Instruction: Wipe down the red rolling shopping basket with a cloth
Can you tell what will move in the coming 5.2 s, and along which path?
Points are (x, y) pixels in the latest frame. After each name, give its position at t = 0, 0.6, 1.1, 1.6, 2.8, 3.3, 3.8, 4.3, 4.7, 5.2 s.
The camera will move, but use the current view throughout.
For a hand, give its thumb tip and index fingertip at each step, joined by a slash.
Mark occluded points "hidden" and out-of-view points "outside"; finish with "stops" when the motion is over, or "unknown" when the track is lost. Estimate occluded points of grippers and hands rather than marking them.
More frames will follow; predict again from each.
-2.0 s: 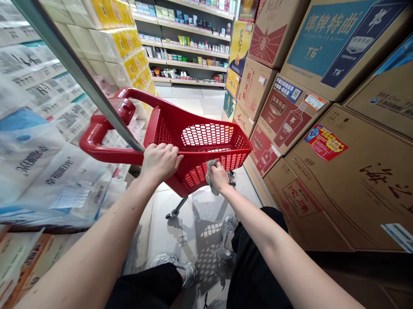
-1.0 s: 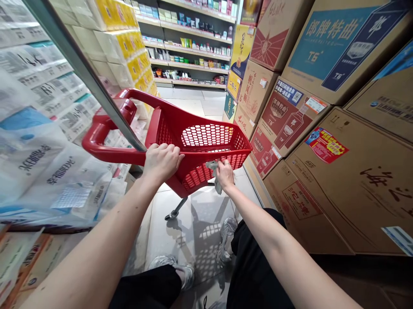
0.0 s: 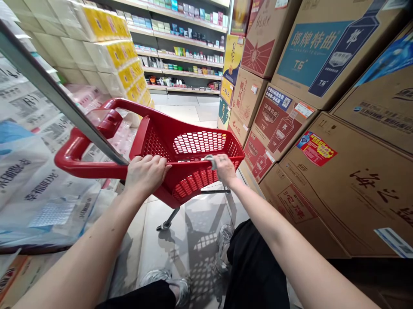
red rolling shopping basket: (183, 157) (183, 151) (178, 160) (175, 161) (181, 159) (188, 155) (191, 155) (191, 156) (194, 152) (194, 147)
grey cleaning cloth: (211, 160) (191, 173) (200, 170) (178, 173) (172, 168) (179, 173) (180, 169) (171, 176) (161, 151) (175, 172)
left hand: (169, 167)/(163, 169) (176, 167)/(176, 162) (131, 169)/(124, 170) (137, 170)/(126, 173) (151, 160)/(148, 161) (152, 163)/(155, 148) (142, 164)/(140, 175) (148, 166)/(150, 174) (148, 165)/(153, 154) (143, 159)/(148, 165)
right hand: (215, 162)/(212, 157) (193, 162)/(191, 160) (201, 166)/(201, 164) (179, 169)/(178, 164) (179, 165)/(177, 156) (171, 147)/(173, 155) (183, 148)/(179, 152) (164, 171)/(171, 156) (150, 132)/(162, 128) (163, 163)/(171, 159)

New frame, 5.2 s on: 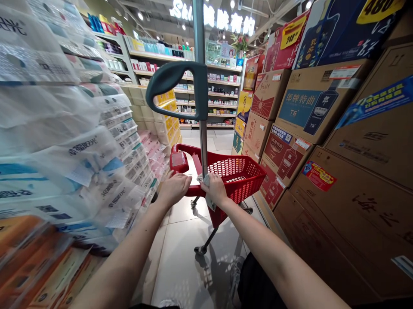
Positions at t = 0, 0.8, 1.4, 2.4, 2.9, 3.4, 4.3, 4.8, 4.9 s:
red rolling shopping basket: (221, 173) (220, 177) (220, 175) (205, 177) (211, 175) (217, 172) (212, 172) (208, 174) (208, 175)
grey cleaning cloth: (207, 191) (207, 182) (212, 182) (228, 179) (236, 184) (230, 208) (233, 173) stops
left hand: (192, 180)/(192, 184) (196, 182)/(194, 191) (203, 185)/(202, 194) (202, 180)/(200, 178) (208, 180)/(209, 178) (223, 184)/(216, 191) (230, 175)/(226, 175) (194, 171)/(191, 169) (196, 172)/(192, 169)
right hand: (201, 183)/(205, 181) (204, 175)/(208, 176) (212, 179)/(215, 179) (225, 175)/(226, 175) (239, 180)/(237, 174) (234, 199)/(232, 198) (229, 171)/(229, 176) (231, 168)/(231, 174) (229, 170)/(230, 176)

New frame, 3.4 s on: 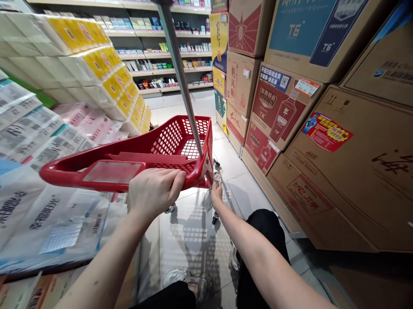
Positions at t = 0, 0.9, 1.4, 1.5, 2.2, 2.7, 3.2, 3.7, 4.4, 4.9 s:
red rolling shopping basket: (168, 154) (157, 157) (158, 160) (158, 161) (155, 166) (155, 168) (161, 167) (157, 168) (156, 170) (163, 168)
grey cleaning cloth: (212, 189) (198, 152) (197, 150) (196, 149) (189, 157) (175, 158) (200, 150) (196, 144) (163, 147) (143, 158)
left hand: (181, 173)/(175, 185) (191, 158)/(187, 156) (123, 162)/(125, 155) (125, 162)/(127, 156) (143, 165)/(141, 163) (144, 164)/(143, 162) (151, 167)/(150, 159) (152, 164)/(154, 177) (131, 182)/(133, 192) (130, 179)/(133, 185)
right hand: (216, 178)/(215, 176) (190, 150)/(193, 157) (194, 143)/(199, 152) (190, 147)/(198, 155) (177, 154)/(191, 153) (171, 158)/(186, 150) (187, 139)/(198, 150) (187, 134)/(198, 142) (150, 140)/(170, 149) (127, 159)/(151, 161)

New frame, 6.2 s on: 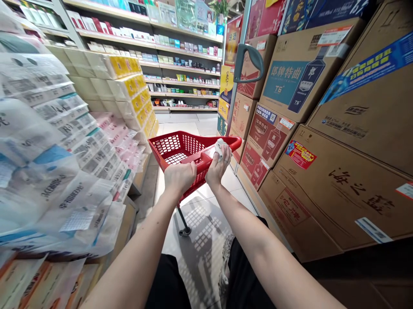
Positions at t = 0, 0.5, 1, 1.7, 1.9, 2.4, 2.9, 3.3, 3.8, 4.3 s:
red rolling shopping basket: (187, 158) (181, 160) (181, 164) (180, 165) (179, 164) (185, 167) (185, 169) (182, 173) (176, 180) (175, 177)
grey cleaning cloth: (219, 148) (209, 151) (212, 150) (210, 168) (212, 164) (225, 162) (214, 168) (222, 159) (224, 160) (217, 177)
left hand: (194, 163)/(188, 172) (199, 164)/(194, 169) (197, 169)/(198, 177) (193, 168)/(196, 167) (202, 170)/(203, 169) (198, 172)/(197, 176) (205, 170)/(202, 174) (213, 173)/(209, 175) (214, 174)/(210, 182) (212, 174)/(209, 182)
right hand: (218, 155)/(223, 144) (206, 160)/(201, 154) (210, 147)/(211, 156) (207, 171)/(203, 171) (210, 160)/(213, 169) (223, 157)/(228, 165) (210, 166)/(219, 166) (219, 155)/(222, 160) (222, 155)/(226, 161) (222, 177)/(219, 168)

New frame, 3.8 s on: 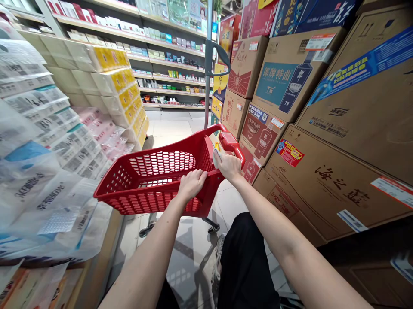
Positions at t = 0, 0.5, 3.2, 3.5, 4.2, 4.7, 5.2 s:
red rolling shopping basket: (168, 178) (167, 175) (165, 173) (165, 175) (159, 178) (157, 179) (154, 180)
grey cleaning cloth: (217, 158) (210, 175) (204, 156) (209, 165) (198, 168) (219, 163) (196, 171)
left hand: (207, 172)/(203, 180) (205, 172)/(202, 180) (200, 167)/(197, 173) (190, 174)/(190, 176) (174, 180)/(171, 183) (174, 180)/(172, 184) (169, 182)/(168, 187)
right hand: (215, 152)/(219, 160) (214, 175)/(212, 166) (209, 155)/(207, 156) (215, 165)/(208, 162) (193, 180)/(193, 165) (225, 163)/(216, 157) (204, 172)/(195, 166)

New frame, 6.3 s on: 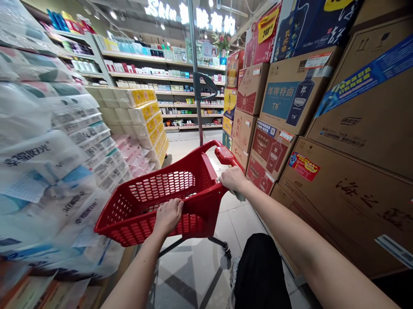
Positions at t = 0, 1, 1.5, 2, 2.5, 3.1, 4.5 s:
red rolling shopping basket: (169, 199) (170, 197) (169, 198) (173, 195) (177, 195) (178, 195) (188, 190)
grey cleaning cloth: (223, 176) (214, 178) (208, 183) (202, 187) (209, 196) (200, 194) (225, 179)
left hand: (183, 202)/(181, 206) (185, 200)/(181, 204) (186, 199)/(182, 202) (187, 197)/(183, 200) (191, 202)/(193, 193) (197, 203)/(198, 190) (192, 201)/(189, 205)
right hand: (221, 176)/(225, 178) (216, 177)/(219, 179) (208, 189)/(213, 183) (204, 192)/(202, 183) (207, 188)/(207, 187) (202, 191)/(203, 190) (227, 176)/(222, 172)

